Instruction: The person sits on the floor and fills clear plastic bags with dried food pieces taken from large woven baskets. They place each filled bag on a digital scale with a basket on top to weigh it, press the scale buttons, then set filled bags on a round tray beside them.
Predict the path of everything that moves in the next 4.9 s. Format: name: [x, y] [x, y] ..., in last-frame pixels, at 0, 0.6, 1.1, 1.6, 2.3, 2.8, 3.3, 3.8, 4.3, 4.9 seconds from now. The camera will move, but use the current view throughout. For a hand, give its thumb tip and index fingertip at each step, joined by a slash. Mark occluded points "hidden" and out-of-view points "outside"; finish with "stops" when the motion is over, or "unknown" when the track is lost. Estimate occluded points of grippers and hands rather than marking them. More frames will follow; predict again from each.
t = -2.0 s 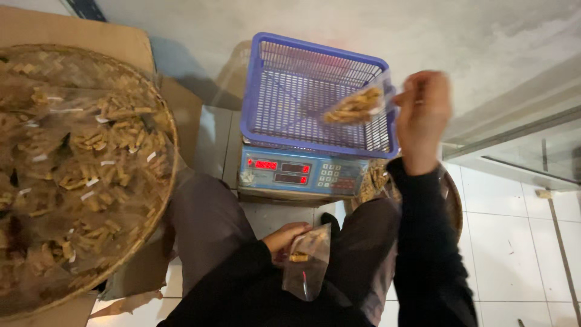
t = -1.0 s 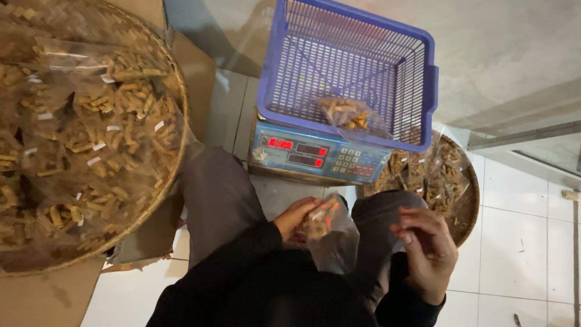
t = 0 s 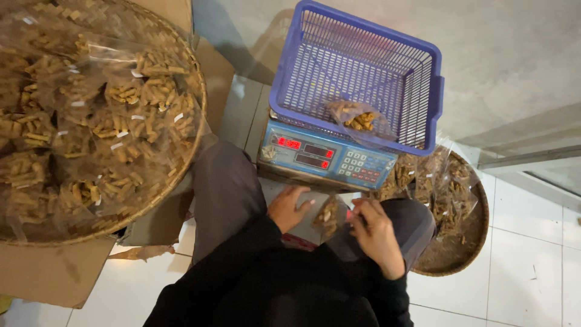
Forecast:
clear bag of dried sticks: [358, 118] [346, 104] [316, 70] [193, 50] [52, 27] stops
clear bag of dried sticks: [330, 216] [325, 211] [323, 210] [322, 208] [321, 210] [320, 230] [284, 236] [276, 248] [293, 243] [318, 241]
clear bag of dried sticks: hidden hidden hidden hidden hidden [405, 183] [405, 183] [407, 177] [409, 181] [501, 142]
left hand: [313, 200]/[309, 188] [377, 105]/[355, 85] [301, 9]/[300, 20] unknown
right hand: [352, 214]/[354, 211] [341, 205]/[342, 204] [340, 203]/[342, 202] [342, 205]/[342, 202] [344, 210]/[345, 207] [351, 233]/[355, 224] [476, 225]/[475, 223] [385, 195]/[384, 178] [413, 197]/[414, 192] outside

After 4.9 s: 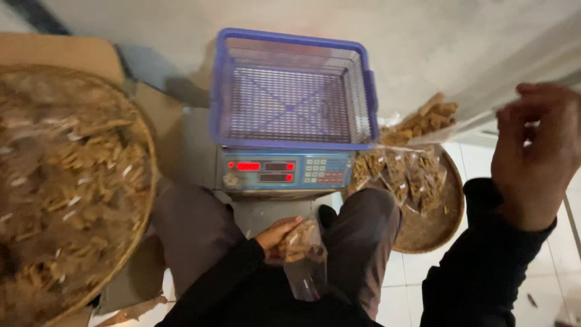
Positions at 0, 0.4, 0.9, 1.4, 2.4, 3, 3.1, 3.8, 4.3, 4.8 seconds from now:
clear bag of dried sticks: [303, 250] [305, 244] [310, 243] [313, 238] [313, 223] [302, 207] [301, 207] [300, 204] stops
clear bag of dried sticks: [425, 123] [309, 89] [303, 126] [303, 126] [303, 126] [307, 126] [308, 123] [119, 107] outside outside
left hand: [298, 219]/[308, 228] [297, 213]/[307, 221] [304, 214]/[315, 222] [300, 208]/[315, 215] [286, 194]/[280, 185] [307, 124]/[321, 113] [305, 122]/[304, 116] unknown
right hand: [495, 115]/[496, 118] [332, 93]/[330, 89] [325, 169]/[335, 158] [370, 188]/[375, 183] [339, 219]/[339, 214] [318, 209]/[319, 208] [316, 208]/[318, 207] [314, 206]/[316, 204] [315, 207]/[315, 204] [335, 208]/[336, 203]

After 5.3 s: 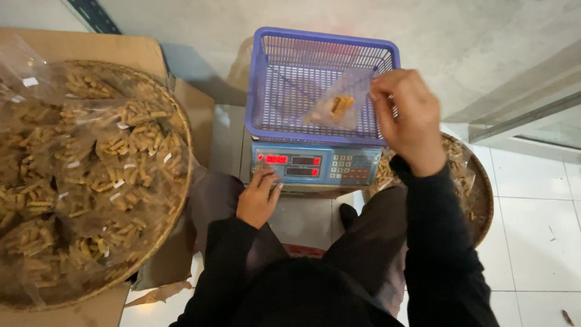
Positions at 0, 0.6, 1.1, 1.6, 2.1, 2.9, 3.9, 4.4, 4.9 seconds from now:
clear bag of dried sticks: [338, 106] [325, 125] stops
clear bag of dried sticks: hidden hidden [385, 170] [385, 170] [392, 165] [402, 186] [312, 211] [308, 211] [337, 215]
left hand: [280, 186]/[277, 178] [288, 198]/[284, 191] [290, 234]/[291, 224] [284, 244]/[282, 235] [275, 248]/[274, 243] [295, 241]/[296, 230] [283, 200]/[317, 208] [280, 207]/[292, 192] [305, 196]/[307, 178]
right hand: [377, 93]/[379, 91] [383, 135]/[377, 126] [443, 229]/[447, 225] [380, 218]/[383, 211] [373, 164]/[372, 153] [428, 188]/[429, 183] [362, 228]/[361, 227] [363, 233]/[356, 223] [375, 235]/[376, 225]

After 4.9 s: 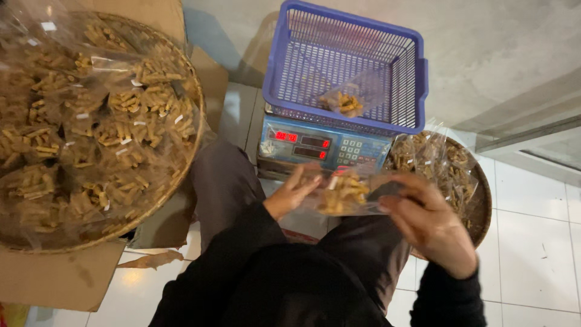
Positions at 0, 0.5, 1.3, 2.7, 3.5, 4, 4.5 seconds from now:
clear bag of dried sticks: [345, 101] [346, 87] [307, 199] [328, 215] [316, 200] [310, 199] [304, 198]
clear bag of dried sticks: [348, 193] [438, 116] [340, 101] [340, 101] [343, 88] [149, 71] outside
left hand: [316, 175]/[319, 159] [334, 73]/[336, 66] [296, 201]/[301, 194] [323, 237]/[333, 215] [353, 73]/[358, 54] unknown
right hand: [384, 214]/[387, 205] [513, 94]/[526, 102] [355, 126]/[365, 115] [339, 200]/[340, 198] [337, 187]/[338, 188] [337, 187]/[338, 188] [334, 192]/[333, 191]

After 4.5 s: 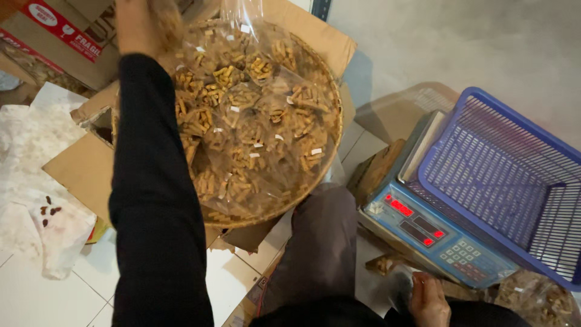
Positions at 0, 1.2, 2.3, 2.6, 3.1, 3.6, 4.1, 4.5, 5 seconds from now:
clear bag of dried sticks: [387, 270] outside hidden hidden outside hidden hidden hidden hidden
clear bag of dried sticks: hidden [541, 288] [541, 288] [517, 268] [538, 281] outside [519, 203] [505, 218] [505, 218]
left hand: [150, 10]/outside [374, 274]/[382, 262] [300, 216]/[291, 210] [304, 224]/[299, 215] [309, 237]/[307, 230] [336, 245]/[338, 235] stops
right hand: [417, 277]/[417, 275] outside [506, 325]/[525, 318] [504, 266]/[508, 259] [562, 307]/[562, 305] outside [533, 231]/[536, 220] [536, 299]/[557, 298] outside

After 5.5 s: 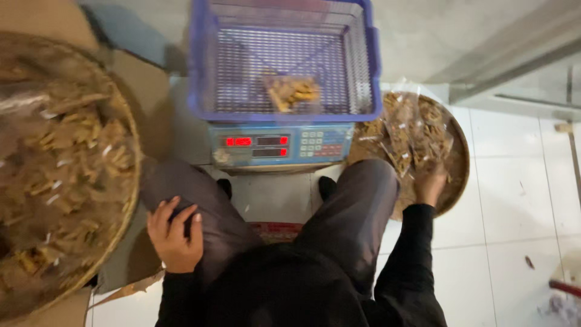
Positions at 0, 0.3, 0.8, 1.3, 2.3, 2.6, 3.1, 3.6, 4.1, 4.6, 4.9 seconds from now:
clear bag of dried sticks: hidden hidden hidden hidden [316, 186] [288, 180] [298, 179] stops
clear bag of dried sticks: [292, 93] [292, 93] [292, 93] [292, 93] [292, 93] [292, 93] [301, 85] [296, 92] [297, 85] stops
left hand: [197, 215]/[193, 208] [192, 215]/[188, 210] [187, 215]/[183, 211] [189, 213]/[185, 210] [282, 202]/[286, 169] [256, 186]/[280, 171] [254, 180]/[282, 171] [258, 182]/[284, 176] [259, 181]/[284, 176] [261, 179]/[285, 176] [262, 176]/[284, 173]
right hand: [421, 162]/[435, 152] [385, 184]/[389, 173] [360, 187]/[367, 173] [384, 222]/[389, 200] [358, 170]/[351, 170] [304, 150]/[297, 142] [323, 103]/[316, 94] [315, 104]/[289, 78] [314, 91]/[294, 73] [315, 91]/[305, 77] [309, 95]/[304, 82]

